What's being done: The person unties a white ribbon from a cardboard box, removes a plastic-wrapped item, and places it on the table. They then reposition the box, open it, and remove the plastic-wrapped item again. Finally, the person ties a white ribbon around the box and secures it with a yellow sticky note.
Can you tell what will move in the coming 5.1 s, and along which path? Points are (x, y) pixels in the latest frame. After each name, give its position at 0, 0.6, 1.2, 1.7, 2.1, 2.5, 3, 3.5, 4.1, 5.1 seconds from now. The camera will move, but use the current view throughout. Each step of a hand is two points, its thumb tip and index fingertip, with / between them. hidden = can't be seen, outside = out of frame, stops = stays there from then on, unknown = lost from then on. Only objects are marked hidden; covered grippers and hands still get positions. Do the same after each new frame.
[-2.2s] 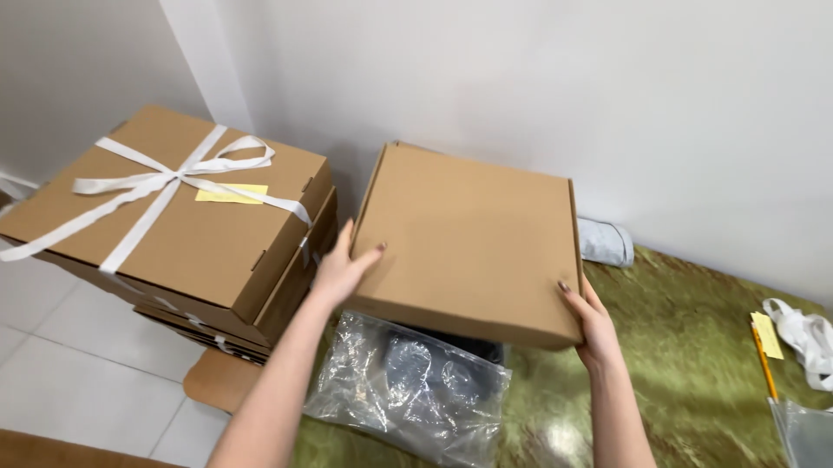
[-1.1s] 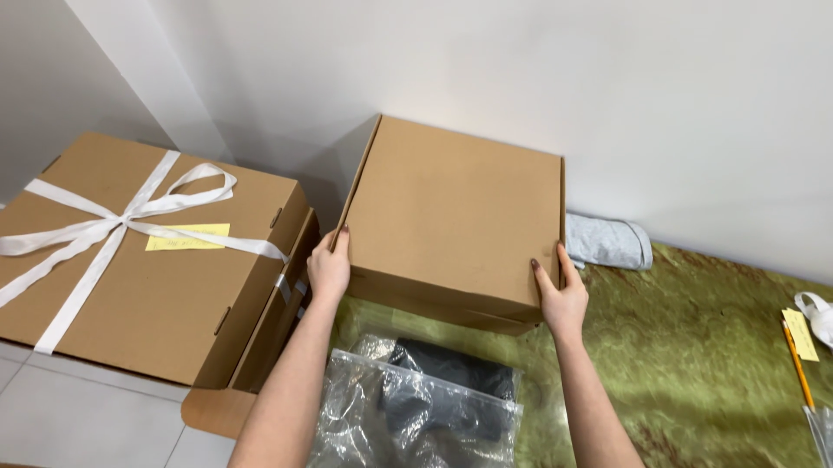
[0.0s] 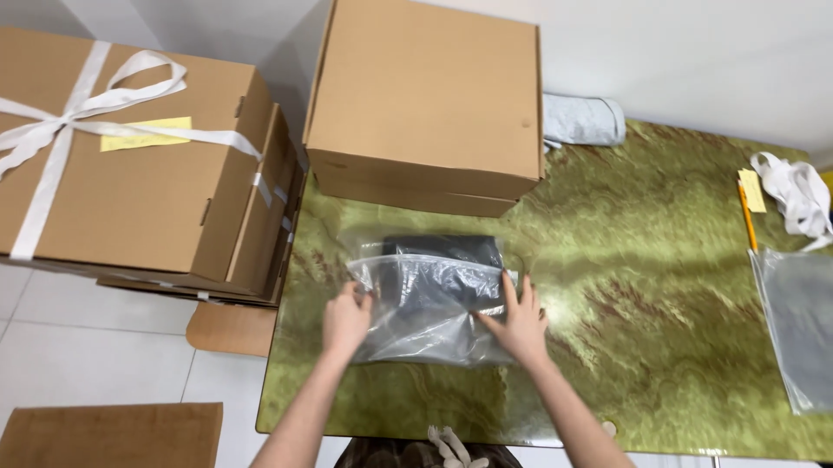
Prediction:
clear plastic zip bag: (429, 306) (499, 328) (540, 322) (532, 313) (561, 310) (544, 311) (530, 311) (554, 308) (552, 313) (553, 290)
rolled dark gray garment: (440, 273) (485, 277) (498, 282) (527, 292) (530, 288) (528, 286) stops
left hand: (371, 298)/(365, 289) (444, 305)/(429, 308) (497, 342)/(485, 335) (557, 310)/(542, 279) (583, 307)/(573, 275) (565, 300)/(553, 271) (623, 247)/(615, 235) (675, 220)/(666, 222) (673, 223)/(670, 223) (648, 187)/(645, 180)
right hand: (474, 313)/(503, 270) (504, 290)/(542, 269) (512, 320)/(526, 273) (577, 306)/(572, 311) (686, 303)/(681, 307) (668, 301)/(663, 300) (662, 254)/(657, 253) (682, 254)/(682, 255) (680, 233)/(678, 231) (720, 350)/(720, 352)

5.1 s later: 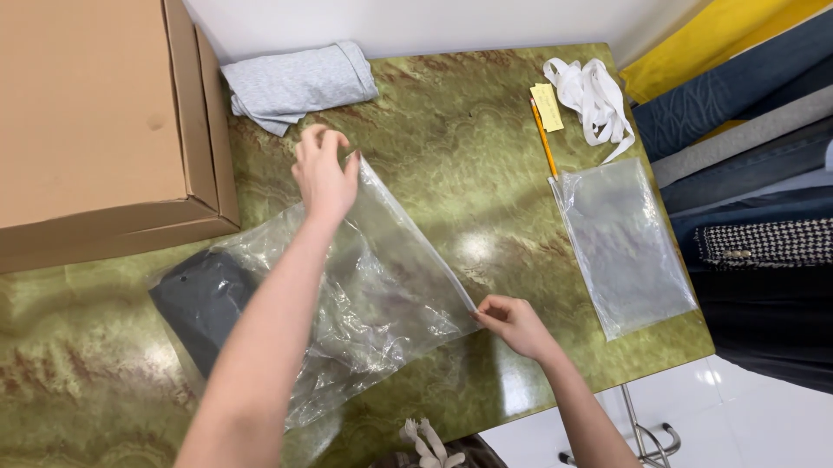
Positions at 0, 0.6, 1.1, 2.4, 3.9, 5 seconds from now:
clear plastic zip bag: (325, 292) (315, 310) (315, 316) (324, 350) (319, 331) (319, 323)
rolled dark gray garment: (211, 309) (211, 309) (211, 309) (209, 335) (322, 292) (489, 235)
left hand: (356, 154)/(344, 149) (433, 275)/(421, 281) (415, 288)/(412, 294) (199, 341)/(198, 336) (244, 326)/(213, 306) (300, 289)/(268, 263)
right hand: (478, 320)/(478, 322) (452, 335)/(458, 338) (450, 311)/(448, 302) (274, 353)/(228, 325) (338, 341)/(301, 290) (472, 249)/(490, 195)

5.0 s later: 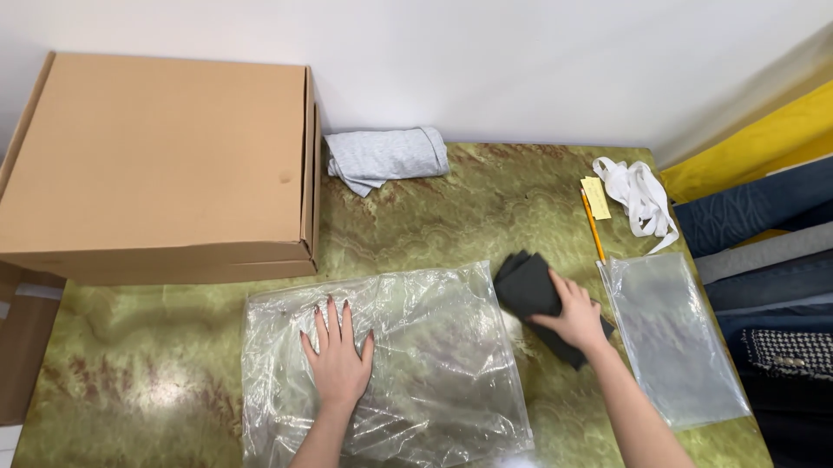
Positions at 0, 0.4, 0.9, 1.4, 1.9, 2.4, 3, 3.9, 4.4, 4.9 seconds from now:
clear plastic zip bag: (384, 371) (386, 361) (381, 347) (388, 371) (385, 373) (441, 352) (441, 350) (449, 364) stops
rolled dark gray garment: (547, 307) (500, 237) (390, 203) stops
left hand: (371, 334)/(346, 305) (371, 331)/(345, 303) (369, 330)/(345, 302) (371, 330)/(347, 302) (375, 336)/(353, 304) (364, 342)/(345, 314) (353, 325)/(333, 297) (363, 430)/(343, 395) (363, 434)/(344, 398) (355, 415)/(330, 383)
right hand: (531, 319)/(550, 270) (485, 253)/(492, 203) (385, 226)/(364, 184) (434, 247)/(451, 207) (483, 332)/(499, 330) (557, 310)/(569, 302) (427, 319)/(438, 289) (451, 387)/(457, 348) (451, 400)/(455, 363) (506, 367)/(520, 336)

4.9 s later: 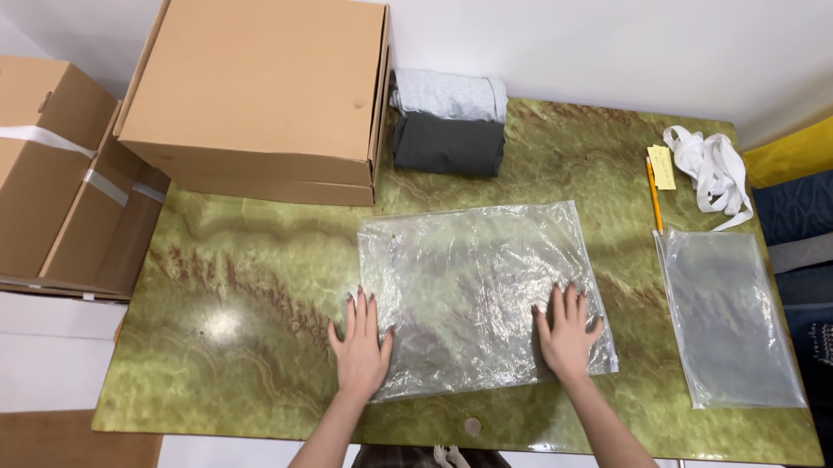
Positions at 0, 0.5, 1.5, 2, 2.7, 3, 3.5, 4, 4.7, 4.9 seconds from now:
clear plastic zip bag: (484, 299) (478, 301) (471, 301) (481, 311) (507, 294) (495, 284) (458, 291) (453, 297) stops
left hand: (392, 329)/(372, 297) (380, 254)/(366, 225) (380, 252)/(366, 223) (378, 258)/(368, 231) (406, 297)/(399, 263) (419, 297)/(412, 266) (405, 286)/(398, 257) (409, 278)/(393, 250) (436, 275)/(428, 243) (436, 274)/(429, 243)
right hand: (539, 311)/(556, 286) (414, 257)/(424, 229) (587, 326)/(604, 324) (580, 334)/(590, 343) (644, 311)/(643, 314) (601, 295)/(604, 294) (430, 326)/(436, 329) (404, 339)/(413, 340) (454, 265)/(476, 238) (456, 242)/(479, 218)

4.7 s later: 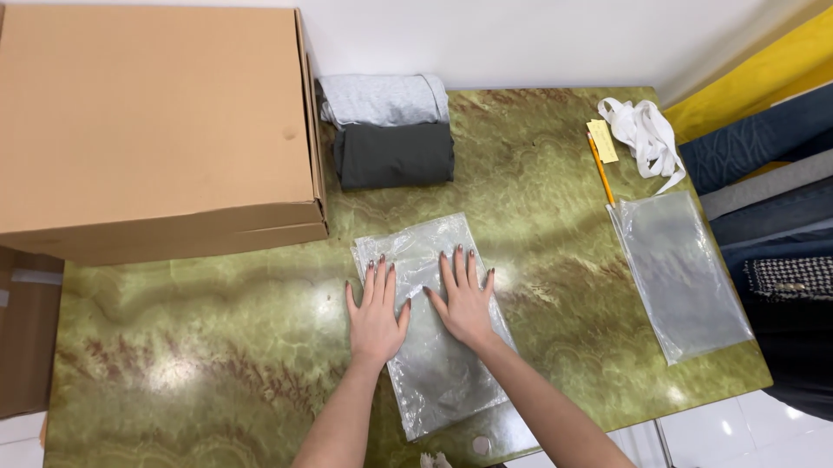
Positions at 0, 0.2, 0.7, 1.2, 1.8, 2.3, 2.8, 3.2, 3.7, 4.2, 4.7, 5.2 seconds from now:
clear plastic zip bag: (433, 325) (433, 322) (434, 322) (431, 327) (471, 324) (692, 308) (720, 266) (685, 282) (706, 278) (689, 266) stops
left hand: (408, 302)/(393, 270) (409, 301)/(394, 269) (409, 301)/(392, 267) (410, 304)/(392, 270) (439, 303)/(421, 268) (625, 285)/(586, 265) (691, 278)/(642, 269) (680, 281)/(644, 268) (681, 292)/(664, 261) (511, 296)/(484, 276) (437, 297)/(413, 270) (433, 303)/(412, 275)
right hand: (426, 289)/(442, 254) (423, 263)/(441, 231) (432, 279)/(450, 248) (488, 358)/(505, 328) (520, 307)/(524, 315) (746, 290)/(740, 276) (759, 255)/(756, 249) (714, 270)/(715, 262) (715, 268)/(727, 248) (595, 272)/(596, 245) (480, 275)/(495, 244) (458, 282)/(470, 252)

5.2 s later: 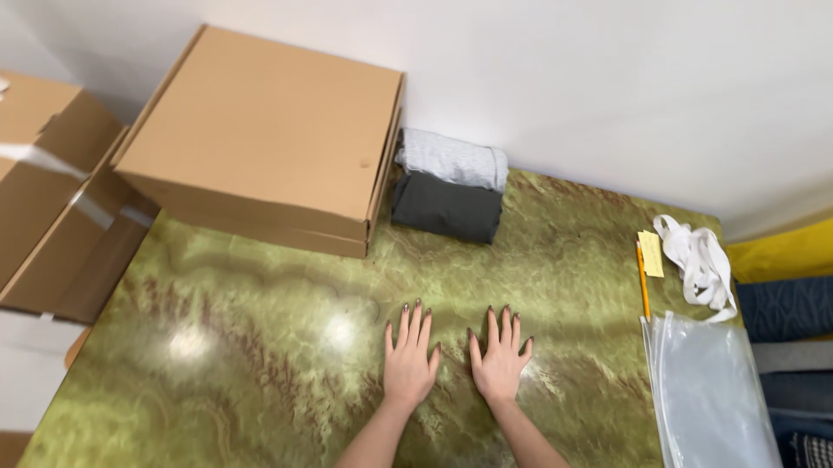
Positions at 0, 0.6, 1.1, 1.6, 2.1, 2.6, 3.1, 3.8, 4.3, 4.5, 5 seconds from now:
cardboard box with white ribbon and yellow note: (46, 156) (46, 156) (46, 156) (46, 156) (46, 156) outside outside outside outside outside outside
left hand: (440, 346)/(430, 312) (220, 420)/(185, 406) (204, 434)/(171, 413) (78, 422)/(55, 393) outside outside outside outside outside outside outside
right hand: (471, 335)/(490, 310) (474, 334)/(491, 311) (320, 395)/(328, 355) (208, 387)/(241, 352) outside/(64, 252) outside outside outside outside outside outside

